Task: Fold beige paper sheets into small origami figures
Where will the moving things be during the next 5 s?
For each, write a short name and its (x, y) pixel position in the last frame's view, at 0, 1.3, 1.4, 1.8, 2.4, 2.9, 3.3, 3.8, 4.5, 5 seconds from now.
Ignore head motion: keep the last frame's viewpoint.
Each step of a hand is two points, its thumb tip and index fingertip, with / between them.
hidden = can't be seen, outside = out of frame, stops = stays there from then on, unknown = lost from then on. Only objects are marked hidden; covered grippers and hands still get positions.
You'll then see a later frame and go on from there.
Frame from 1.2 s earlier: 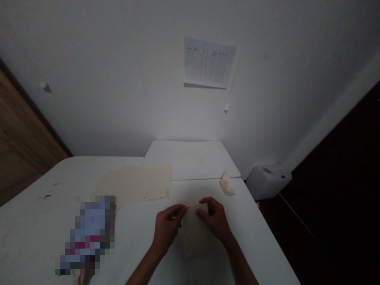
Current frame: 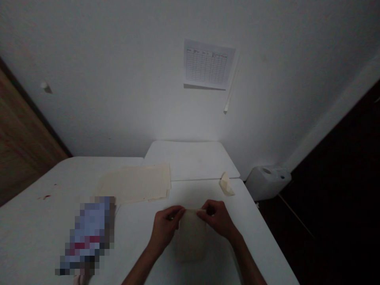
folded beige paper sheet: (191, 235) (191, 240) (190, 240) (192, 235) (190, 237) (191, 238) (193, 237) (192, 238) (189, 227) (188, 225)
right hand: (199, 213)/(202, 215) (202, 212)/(205, 206) (202, 213)/(205, 206) (202, 213)/(205, 214) (203, 214)/(206, 216) (207, 206)/(204, 209) (202, 212)/(202, 214) (201, 212)/(201, 215) (197, 205)/(197, 206) (198, 206)/(192, 207)

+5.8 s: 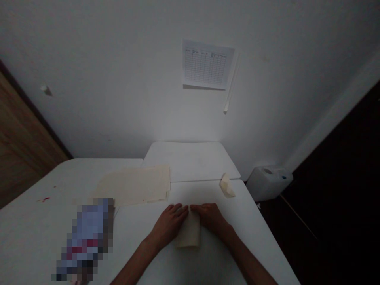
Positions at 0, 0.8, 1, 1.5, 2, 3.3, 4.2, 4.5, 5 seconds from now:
right hand: (198, 213)/(189, 209) (207, 215)/(200, 209) (204, 213)/(200, 209) (202, 209)/(201, 209) (201, 210)/(200, 209) (203, 220)/(200, 209) (203, 231)/(200, 208) (204, 238)/(201, 208) (204, 253)/(200, 207)

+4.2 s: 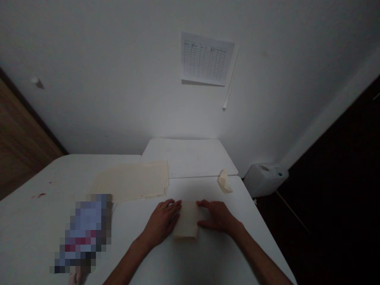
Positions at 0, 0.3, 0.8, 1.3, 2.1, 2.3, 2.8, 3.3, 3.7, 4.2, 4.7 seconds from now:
folded beige paper sheet: (187, 220) (187, 221) (187, 222) (186, 222) (189, 221) (189, 221) (189, 221) (189, 221) (189, 221) (188, 220) (189, 201)
left hand: (177, 215)/(183, 207) (177, 215)/(183, 207) (178, 216)/(183, 207) (176, 246)/(181, 207) (195, 228)/(195, 205) (190, 229)/(189, 204) (185, 224)/(187, 205) (185, 224)/(187, 204) (185, 225)/(185, 204) (181, 224)/(181, 201) (177, 200)/(181, 198)
right hand: (200, 225)/(198, 204) (201, 232)/(198, 204) (200, 246)/(197, 203) (200, 247)/(198, 202) (200, 247)/(197, 203) (200, 246)/(197, 203) (198, 229)/(195, 206) (199, 218)/(195, 205) (196, 208)/(195, 198) (193, 205)/(194, 201) (200, 198)/(198, 201)

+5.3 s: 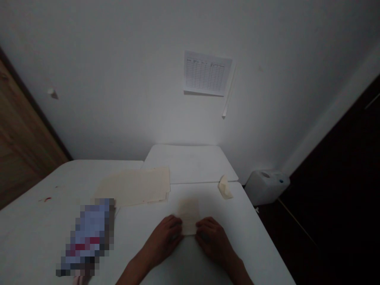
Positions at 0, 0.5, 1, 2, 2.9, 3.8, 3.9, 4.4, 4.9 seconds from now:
folded beige paper sheet: (189, 217) (188, 216) (198, 212) (195, 217) (197, 215) (193, 220) stops
left hand: (182, 235)/(184, 235) (179, 231)/(180, 226) (190, 234)/(195, 224) (183, 245)/(189, 225) (194, 238)/(198, 233) (179, 234)/(187, 235) (177, 232)/(185, 234) (178, 227)/(185, 221) (177, 226)/(183, 224)
right hand: (198, 236)/(197, 237) (197, 228)/(194, 231) (207, 224)/(217, 208) (203, 228)/(199, 224) (205, 236)/(199, 226) (202, 242)/(198, 215) (202, 242)/(198, 213) (200, 244)/(198, 213) (199, 245)/(196, 215)

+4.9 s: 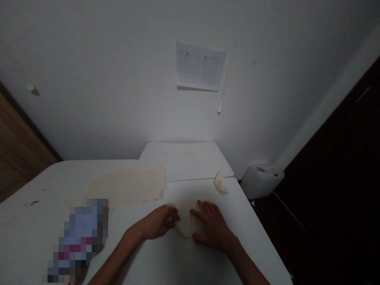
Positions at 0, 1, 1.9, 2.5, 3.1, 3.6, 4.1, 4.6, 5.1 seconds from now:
left hand: (173, 224)/(178, 221) (175, 242)/(193, 237) (185, 211)/(185, 212) (185, 212)/(186, 214) (185, 212)/(186, 213) (185, 212)/(186, 213) (176, 219)/(181, 215) (173, 229)/(179, 228) unknown

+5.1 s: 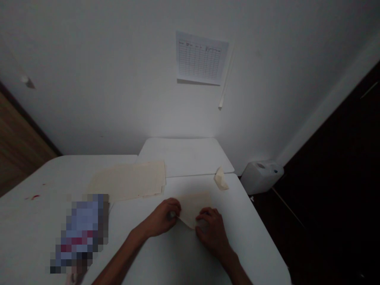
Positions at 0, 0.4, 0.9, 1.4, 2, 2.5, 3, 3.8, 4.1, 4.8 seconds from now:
right hand: (199, 228)/(197, 221) (199, 228)/(196, 221) (199, 228)/(196, 221) (199, 228)/(196, 219) (198, 230)/(194, 213) (198, 229)/(195, 213) (197, 230)/(192, 210) (197, 230)/(191, 206) stops

